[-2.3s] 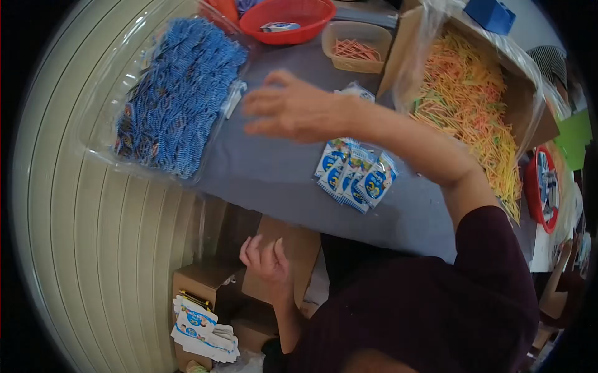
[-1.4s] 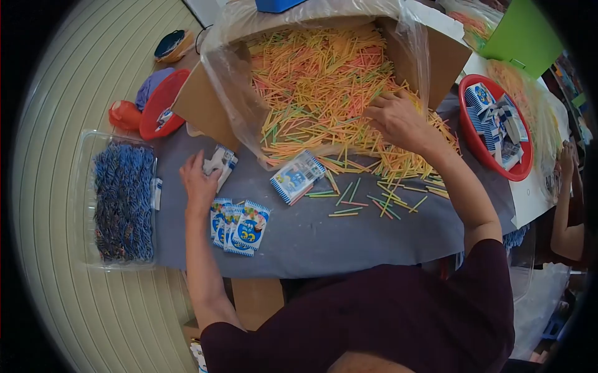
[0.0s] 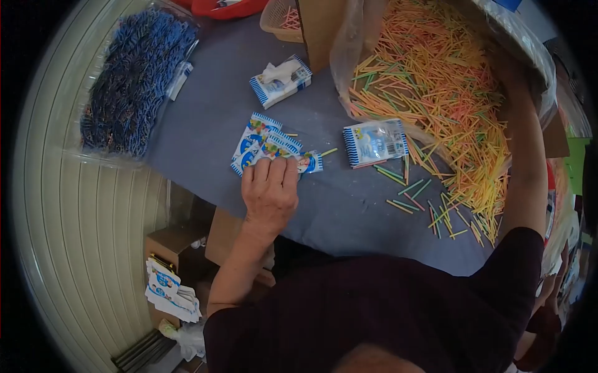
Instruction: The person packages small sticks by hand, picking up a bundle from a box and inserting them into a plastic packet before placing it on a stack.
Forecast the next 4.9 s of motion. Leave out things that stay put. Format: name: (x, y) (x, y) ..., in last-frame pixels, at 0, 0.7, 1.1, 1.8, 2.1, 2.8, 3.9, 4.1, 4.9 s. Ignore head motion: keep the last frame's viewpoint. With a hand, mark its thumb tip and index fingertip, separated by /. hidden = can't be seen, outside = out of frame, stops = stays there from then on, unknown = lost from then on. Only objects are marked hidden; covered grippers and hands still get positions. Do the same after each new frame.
blue and white plastic packet: (301, 165) (300, 156) (303, 154) (303, 182) (296, 166) (266, 166) stops
blue and white plastic packet: (376, 143) (376, 143) (376, 143) (376, 143) (376, 143) (389, 138) (380, 137) (379, 137) (410, 135)
bundle of yellow sticks: hidden hidden hidden hidden hidden hidden (504, 76) (515, 95) (490, 122)
left hand: (287, 172)/(291, 159) (291, 175)/(291, 165) (292, 174)/(290, 165) (304, 199)/(304, 183) (282, 176)/(272, 151) (381, 169)/(385, 144) (371, 155)/(377, 147) (369, 157)/(376, 145) (413, 153)/(405, 144)
right hand: (485, 41)/(485, 27) (491, 49)/(484, 34) (329, 146)/(332, 146) (314, 184)/(301, 170) (314, 171)/(305, 146) (494, 52)/(493, 42) (486, 73)/(484, 68) (503, 82)/(497, 73) (478, 99)/(439, 87)

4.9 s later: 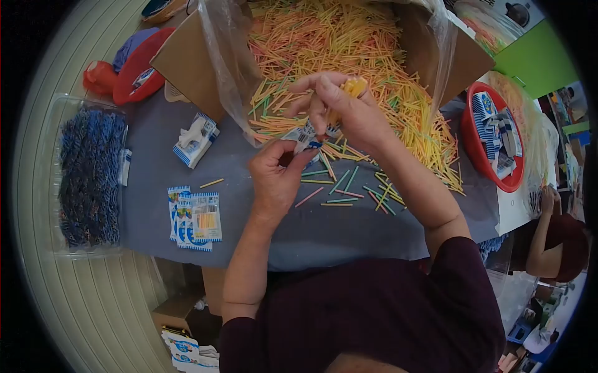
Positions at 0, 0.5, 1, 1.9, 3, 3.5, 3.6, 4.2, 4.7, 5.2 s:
blue and white plastic packet: (302, 140) (320, 126) (317, 117) (313, 101) (208, 218) stops
blue and white plastic packet: hidden hidden hidden hidden (290, 152) (293, 151) (293, 150) (311, 118) (334, 103) (343, 81)
bundle of yellow sticks: (352, 89) (372, 83) (340, 86) (316, 74) hidden hidden hidden hidden hidden hidden
bundle of yellow sticks: hidden hidden hidden hidden hidden (387, 39) (399, 37) (403, 48) (372, 68) (339, 54)
left hand: (312, 153)/(301, 149) (317, 143)/(306, 138) (320, 130)/(314, 121) (318, 112)/(319, 94) (293, 175)/(292, 164) (289, 165)/(289, 159) (287, 165)/(287, 158) (308, 129)/(305, 127) (337, 112)/(332, 101) (343, 83)/(347, 68)
right hand: (320, 77)/(289, 88) (343, 62)/(319, 70) (318, 72)/(291, 98) (305, 72)/(282, 61) (362, 38)/(356, 27) (368, 45)/(368, 50) (376, 37)/(371, 44) (391, 33)/(364, 45) (347, 59)/(318, 79) (325, 35)/(304, 45)

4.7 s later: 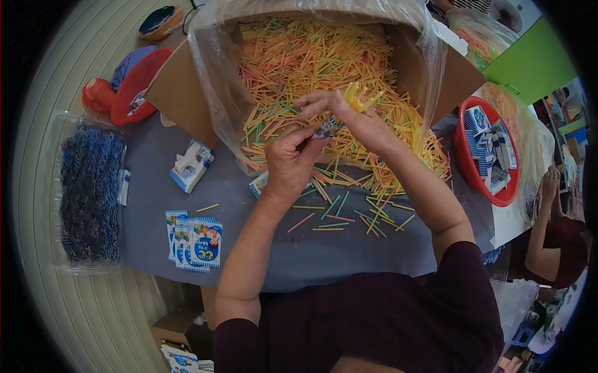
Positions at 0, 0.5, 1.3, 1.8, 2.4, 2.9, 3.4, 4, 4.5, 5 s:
blue and white plastic packet: (323, 131) (331, 108) (307, 103) (311, 124) (215, 238) stops
blue and white plastic packet: hidden hidden (281, 188) (281, 188) (281, 188) (279, 174) (282, 176) (282, 175) (318, 127) (322, 107)
bundle of yellow sticks: (357, 99) (325, 84) hidden hidden hidden hidden hidden hidden hidden hidden
bundle of yellow sticks: hidden hidden hidden hidden hidden hidden (362, 53) (375, 57) (368, 79) (328, 110)
single yellow stick: hidden hidden (318, 82) (331, 81) hidden hidden hidden hidden hidden hidden
left hand: (325, 141)/(320, 131) (332, 111)/(334, 95) (304, 105)/(310, 97) (305, 129)/(311, 115) (202, 244)/(192, 231) (284, 202)/(285, 190) (284, 190)/(282, 188) (282, 190)/(282, 185) (313, 142)/(308, 130) (311, 122)/(312, 112)
right hand: (331, 93)/(306, 110) (311, 67)/(292, 75) (332, 83)/(324, 65) (323, 86)/(316, 63) (365, 79)/(348, 64) (357, 41)/(353, 30) (368, 64)/(375, 56) (354, 57)/(343, 67) (358, 61)/(314, 92) (308, 107)/(310, 96)

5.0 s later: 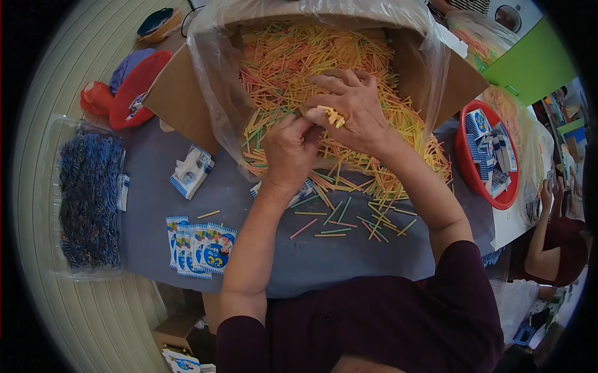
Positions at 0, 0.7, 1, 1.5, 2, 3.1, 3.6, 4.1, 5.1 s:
blue and white plastic packet: (325, 114) (329, 89) (318, 103) (229, 232) (214, 248) stops
blue and white plastic packet: hidden (287, 188) (287, 188) (287, 188) (280, 173) (278, 191) (294, 151) (319, 144) (323, 123)
bundle of yellow sticks: (332, 117) (334, 63) hidden hidden hidden hidden hidden hidden hidden
bundle of yellow sticks: hidden hidden hidden hidden hidden (397, 53) (363, 99) (361, 100) (326, 94)
left hand: (314, 128)/(315, 118) (324, 98)/(324, 86) (324, 115)/(321, 94) (229, 235)/(214, 206) (286, 206)/(287, 188) (275, 207)/(275, 203) (289, 168)/(286, 163) (314, 156)/(310, 149) (324, 118)/(328, 114)
right hand: (311, 114)/(313, 102) (336, 42)/(310, 58) (337, 47)/(317, 56) (324, 111)/(314, 101) (342, 34)/(340, 17) (372, 49)/(373, 56) (353, 77)/(320, 94) (332, 89)/(301, 109) (311, 83)/(298, 82)

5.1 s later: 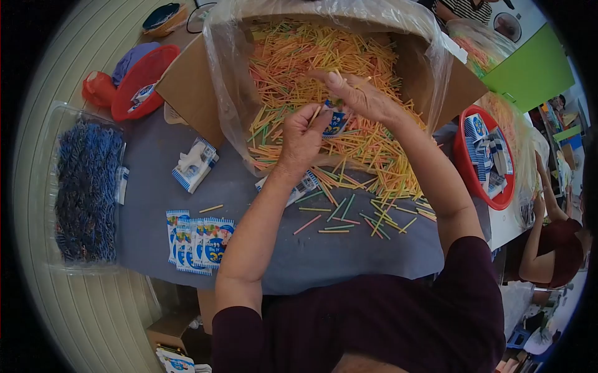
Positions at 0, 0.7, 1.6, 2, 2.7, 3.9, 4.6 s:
blue and white plastic packet: (334, 119) (331, 99) (323, 94) (315, 141) (219, 244) stops
bundle of yellow sticks: hidden hidden hidden hidden hidden (376, 109) (387, 101)
left hand: (334, 115)/(337, 112) (326, 99)/(329, 98) (315, 97)/(323, 95) (317, 161)/(312, 144) (290, 206)/(291, 187) (288, 200)/(288, 193) (285, 192)/(284, 187)
right hand: (325, 80)/(309, 79) (366, 77)/(362, 72) (349, 75)/(346, 33) (316, 151)/(310, 132) (379, 54)/(376, 45) (358, 102)/(340, 107) (365, 99)/(350, 103)

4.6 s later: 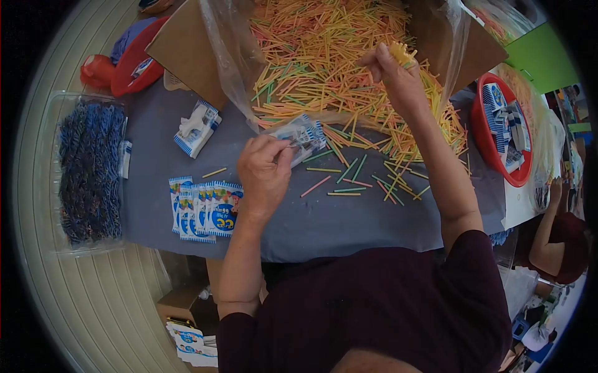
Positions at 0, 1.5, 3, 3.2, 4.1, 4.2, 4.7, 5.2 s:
blue and white plastic packet: (299, 139) (328, 95) (305, 88) (299, 131) (228, 212) stops
bundle of yellow sticks: (401, 55) (360, 67) hidden hidden hidden hidden hidden hidden
bundle of yellow sticks: hidden hidden hidden hidden hidden hidden (382, 3) (381, 61)
left hand: (291, 150)/(289, 145) (326, 113)/(320, 104) (300, 95)/(307, 84) (288, 132)/(295, 122) (269, 177)/(262, 157) (296, 164)/(294, 143) (294, 155)/(294, 151) (297, 155)/(294, 152)
right hand: (376, 52)/(360, 57) (343, 53)/(312, 76) (386, 71)/(379, 30) (313, 143)/(286, 92) (394, 23)/(393, 16) (390, 11)/(388, 4) (386, 16)/(392, 10) (357, 47)/(341, 61)

